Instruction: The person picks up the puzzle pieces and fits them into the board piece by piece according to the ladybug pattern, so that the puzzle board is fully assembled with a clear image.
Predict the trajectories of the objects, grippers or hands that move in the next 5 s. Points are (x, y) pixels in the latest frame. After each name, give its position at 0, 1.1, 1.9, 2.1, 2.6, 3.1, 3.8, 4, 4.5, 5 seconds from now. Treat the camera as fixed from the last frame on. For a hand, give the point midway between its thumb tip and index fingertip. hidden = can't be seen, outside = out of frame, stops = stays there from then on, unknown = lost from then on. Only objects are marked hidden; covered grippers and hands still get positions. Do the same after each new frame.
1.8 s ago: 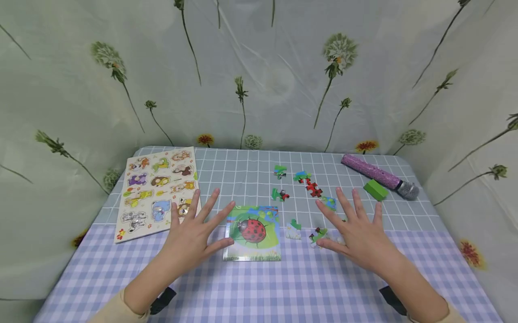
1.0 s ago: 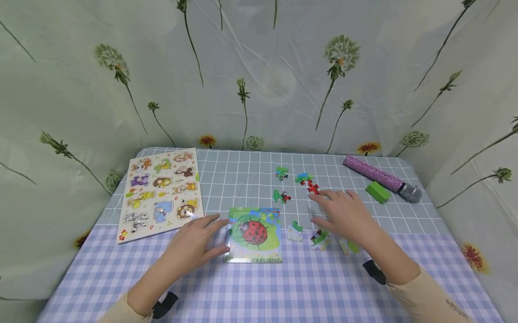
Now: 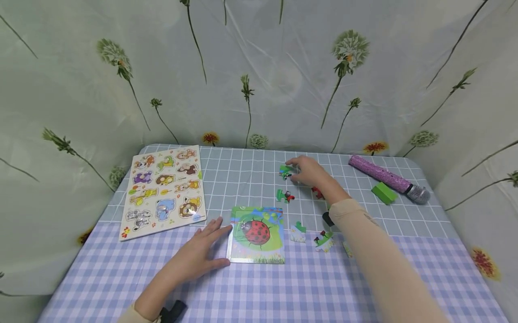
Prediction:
green puzzle piece with ladybug head: (286, 171) (285, 173) (284, 173) (281, 176) (265, 192) (257, 209) (247, 217) (245, 217) (241, 217) (240, 217)
right hand: (286, 171) (285, 171) (285, 173) (281, 175) (266, 191) (259, 209) (250, 219) (248, 220) (244, 220) (241, 220)

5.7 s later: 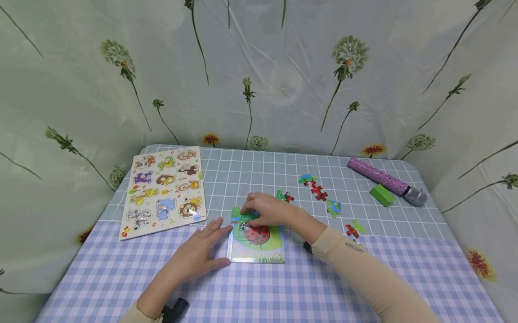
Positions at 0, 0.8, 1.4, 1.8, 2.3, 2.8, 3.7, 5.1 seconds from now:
right hand: (241, 222) (242, 220) (277, 187) (298, 179) (306, 177) stops

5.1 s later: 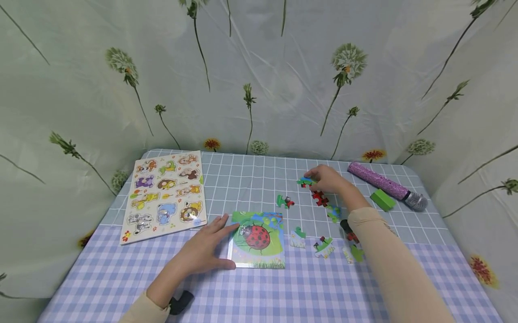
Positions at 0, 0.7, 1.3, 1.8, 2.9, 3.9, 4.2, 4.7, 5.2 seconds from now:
blue, green and red puzzle piece: (305, 182) (306, 182) (307, 183) (300, 188) (269, 217) (260, 221) stops
right hand: (305, 183) (305, 183) (306, 185) (298, 191) (268, 219) (256, 227) stops

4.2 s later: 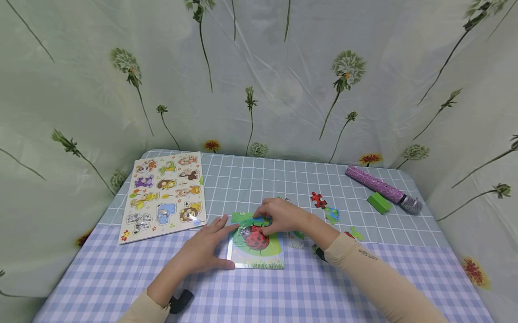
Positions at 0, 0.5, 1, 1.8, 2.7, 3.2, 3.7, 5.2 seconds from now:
right hand: (254, 227) (253, 227) (253, 227) (253, 228) (274, 211) (305, 204) (328, 211) (333, 217)

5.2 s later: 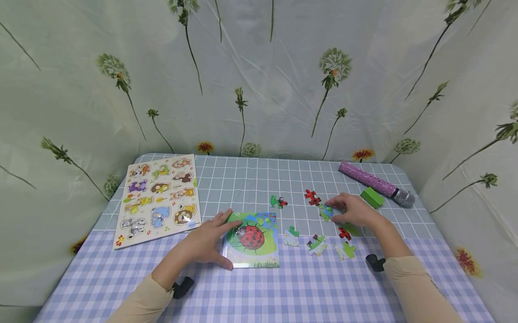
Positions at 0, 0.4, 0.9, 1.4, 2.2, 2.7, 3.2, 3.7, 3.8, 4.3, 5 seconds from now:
green puzzle piece with blue patches: (326, 212) (326, 212) (326, 213) (325, 212) (310, 214) (299, 216) (290, 218) (277, 221) (275, 221) (270, 223) (266, 223)
right hand: (327, 214) (327, 215) (327, 215) (326, 215) (311, 215) (301, 216) (291, 218) (279, 222) (277, 222) (271, 224) (266, 226)

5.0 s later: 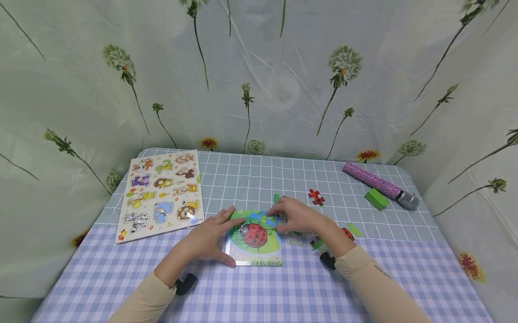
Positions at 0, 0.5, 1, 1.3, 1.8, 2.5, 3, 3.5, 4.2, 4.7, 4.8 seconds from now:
right hand: (270, 224) (269, 224) (269, 225) (269, 225) (269, 226) (273, 214) (284, 204) (282, 202) stops

